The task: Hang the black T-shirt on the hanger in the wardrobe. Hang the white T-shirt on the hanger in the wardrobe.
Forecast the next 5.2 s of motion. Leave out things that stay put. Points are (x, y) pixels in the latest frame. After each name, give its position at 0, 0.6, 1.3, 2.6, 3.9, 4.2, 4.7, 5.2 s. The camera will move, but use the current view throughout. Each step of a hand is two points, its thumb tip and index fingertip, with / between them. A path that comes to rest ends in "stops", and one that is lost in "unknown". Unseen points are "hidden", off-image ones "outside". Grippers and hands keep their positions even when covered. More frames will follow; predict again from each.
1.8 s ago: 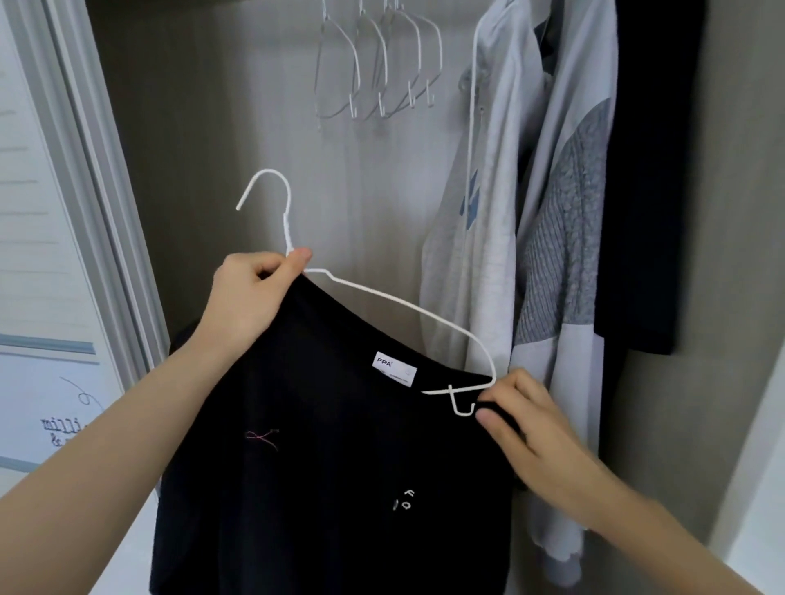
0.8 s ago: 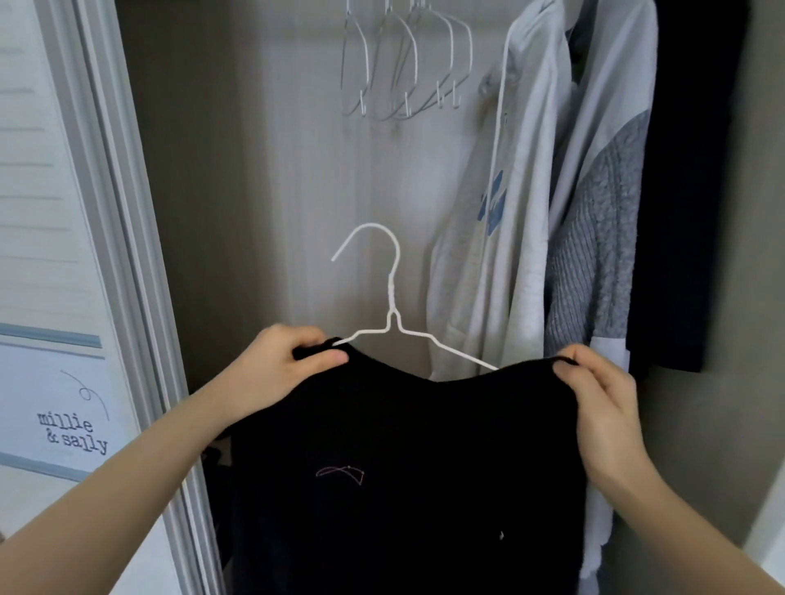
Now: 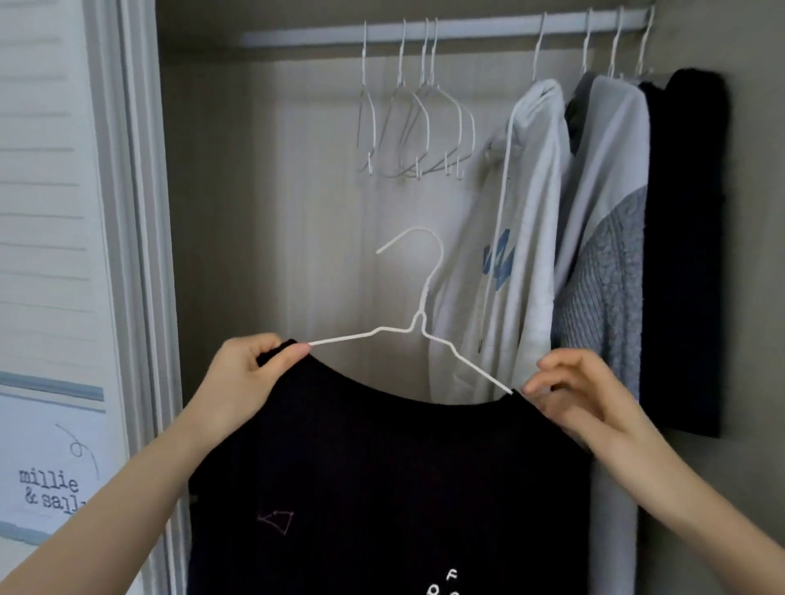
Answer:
black long-sleeved T-shirt: (392, 503) (479, 417) (541, 328) (463, 259) (552, 382) (552, 382) hidden hidden
white wire hanger: (418, 331) (449, 245) (530, 129) (499, 76) hidden hidden hidden hidden
left hand: (308, 347)/(279, 381) (377, 290)/(381, 299) (522, 239)/(522, 219) (469, 277)/(453, 254) outside unknown
right hand: (529, 403)/(531, 387) (595, 284)/(559, 315) (610, 136)/(574, 165) (513, 70)/(509, 80) outside/(431, 519) unknown

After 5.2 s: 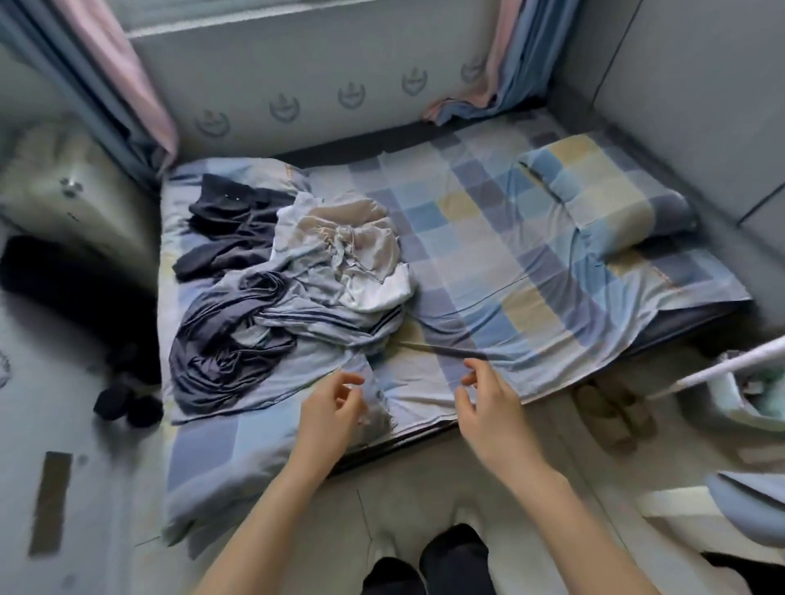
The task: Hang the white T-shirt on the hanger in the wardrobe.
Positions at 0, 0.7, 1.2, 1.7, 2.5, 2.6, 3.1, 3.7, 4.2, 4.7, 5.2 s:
white long-sleeved T-shirt: (378, 288) (378, 288) (378, 288) (373, 267) (349, 101) (353, 86) (358, 112) (393, 235) outside hidden hidden
left hand: (356, 391)/(366, 390) (331, 309)/(332, 310) (354, 306)/(352, 296) (357, 300)/(352, 275) (253, 23)/(256, 51) outside/(246, 6) outside (443, 167)/(404, 176) outside/(781, 301) unknown
right hand: (460, 386)/(462, 359) (395, 281)/(400, 280) (396, 286)/(405, 295) (387, 265)/(383, 262) outside outside outside (504, 97)/(487, 99) outside unknown

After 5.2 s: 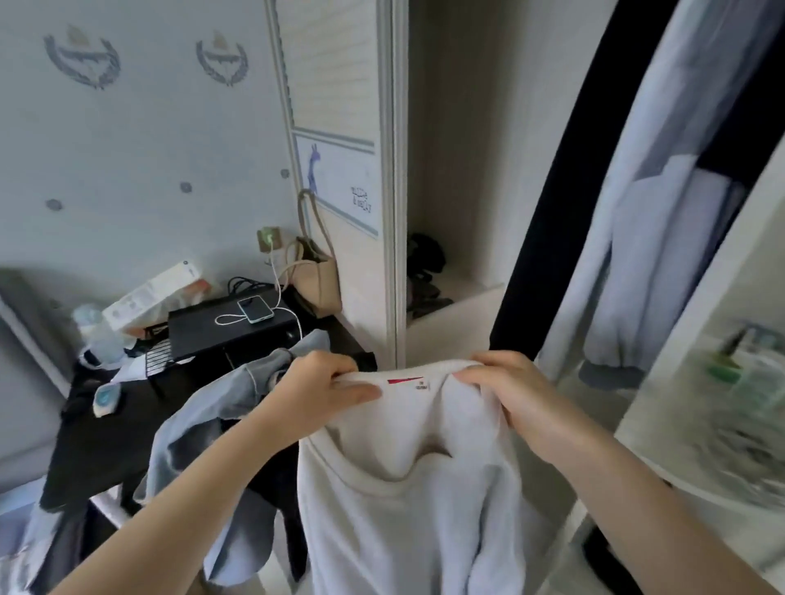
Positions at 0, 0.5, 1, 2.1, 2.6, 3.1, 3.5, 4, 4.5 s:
white long-sleeved T-shirt: (411, 503) (443, 372) (409, 308) (420, 154) (446, 135) (454, 139) (432, 179) (419, 249) (428, 263)
white wire hanger: hidden hidden hidden outside outside outside outside (421, 69) (411, 64)
left hand: (374, 391)/(337, 398) (389, 312)/(390, 318) (394, 230)/(406, 248) (438, 47)/(437, 74) (464, 38)/(460, 59) (474, 57)/(468, 88) (457, 88)/(450, 103) (453, 147)/(446, 160) (456, 166)/(449, 182)
right hand: (453, 379)/(464, 392) (463, 248)/(457, 261) (494, 200)/(498, 226) outside outside outside outside (456, 122)/(458, 119) (473, 126)/(469, 120)

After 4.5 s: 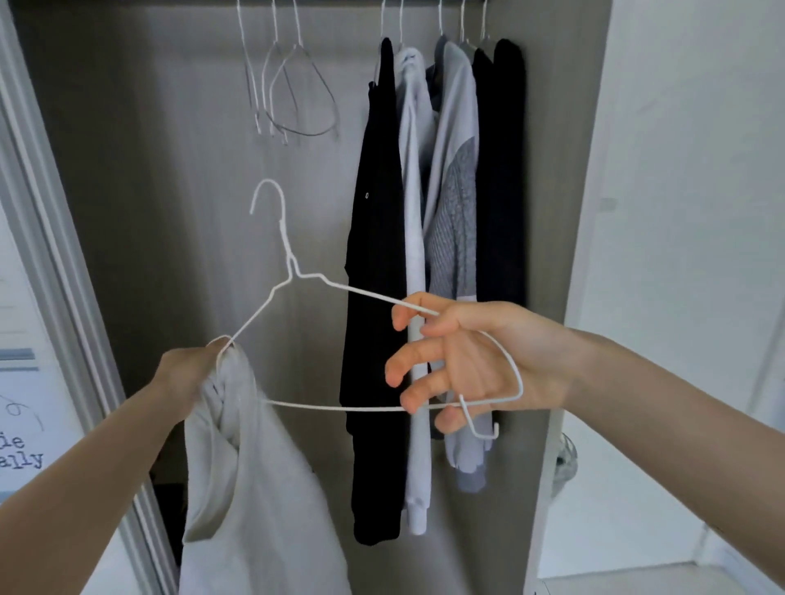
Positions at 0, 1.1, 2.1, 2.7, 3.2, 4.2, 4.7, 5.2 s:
white long-sleeved T-shirt: (258, 491) (317, 444) (318, 476) (342, 459) (322, 465) (359, 473) (329, 459) (333, 457)
white wire hanger: (294, 276) (322, 219) (227, 247) (224, 265) (251, 289) (383, 293) (304, 259) (317, 250)
left hand: (233, 342)/(223, 363) (331, 196)/(299, 237) (223, 226)/(216, 278) (223, 244)/(215, 295) (255, 268)/(238, 317) (312, 302)/(249, 341) (240, 281)/(213, 327) (258, 266)/(222, 311)
right hand: (418, 339)/(399, 331) (414, 327)/(360, 353) (446, 429)/(453, 435) (465, 341)/(487, 350) (453, 327)/(455, 336) (413, 254)/(429, 289) (454, 299)/(487, 332) (407, 274)/(455, 325)

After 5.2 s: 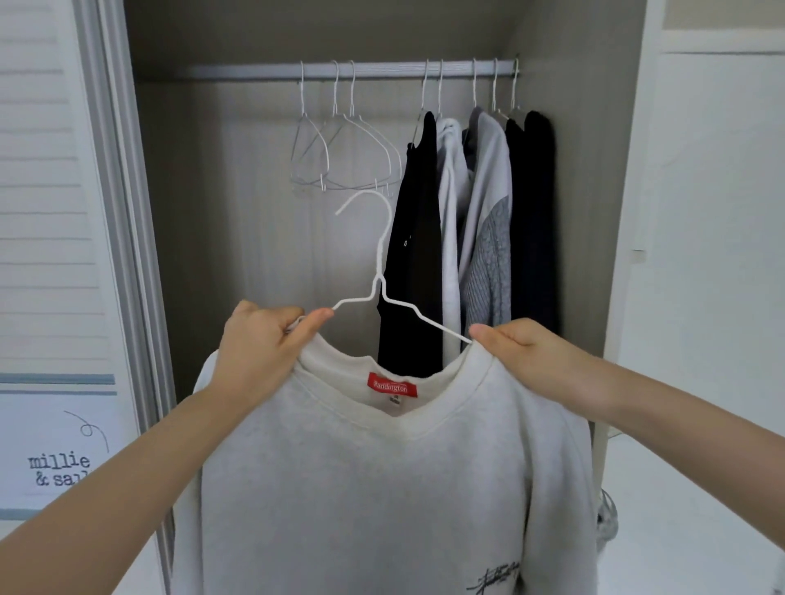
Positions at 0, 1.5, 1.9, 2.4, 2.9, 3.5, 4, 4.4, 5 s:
white long-sleeved T-shirt: (386, 491) (453, 312) (443, 308) (436, 294) (410, 261) (382, 272) (384, 286) (370, 340) (405, 342)
white wire hanger: (379, 298) (445, 170) (432, 174) (421, 142) (399, 91) (397, 116) (387, 120) (376, 125) hidden
left hand: (323, 310)/(285, 348) (432, 189)/(429, 188) (415, 201)/(408, 198) (417, 178)/(388, 158) (420, 188)/(407, 163) (361, 229)/(360, 232) (357, 274)/(355, 251) (340, 339)/(345, 332) (337, 465)/(341, 441)
right hand: (458, 322)/(501, 370) (481, 205)/(475, 217) (463, 204)/(451, 215) (454, 171)/(443, 182) (407, 92)/(410, 93) (395, 122)/(391, 123) (373, 149)/(391, 126) (357, 234)/(364, 205) (366, 431)/(361, 379)

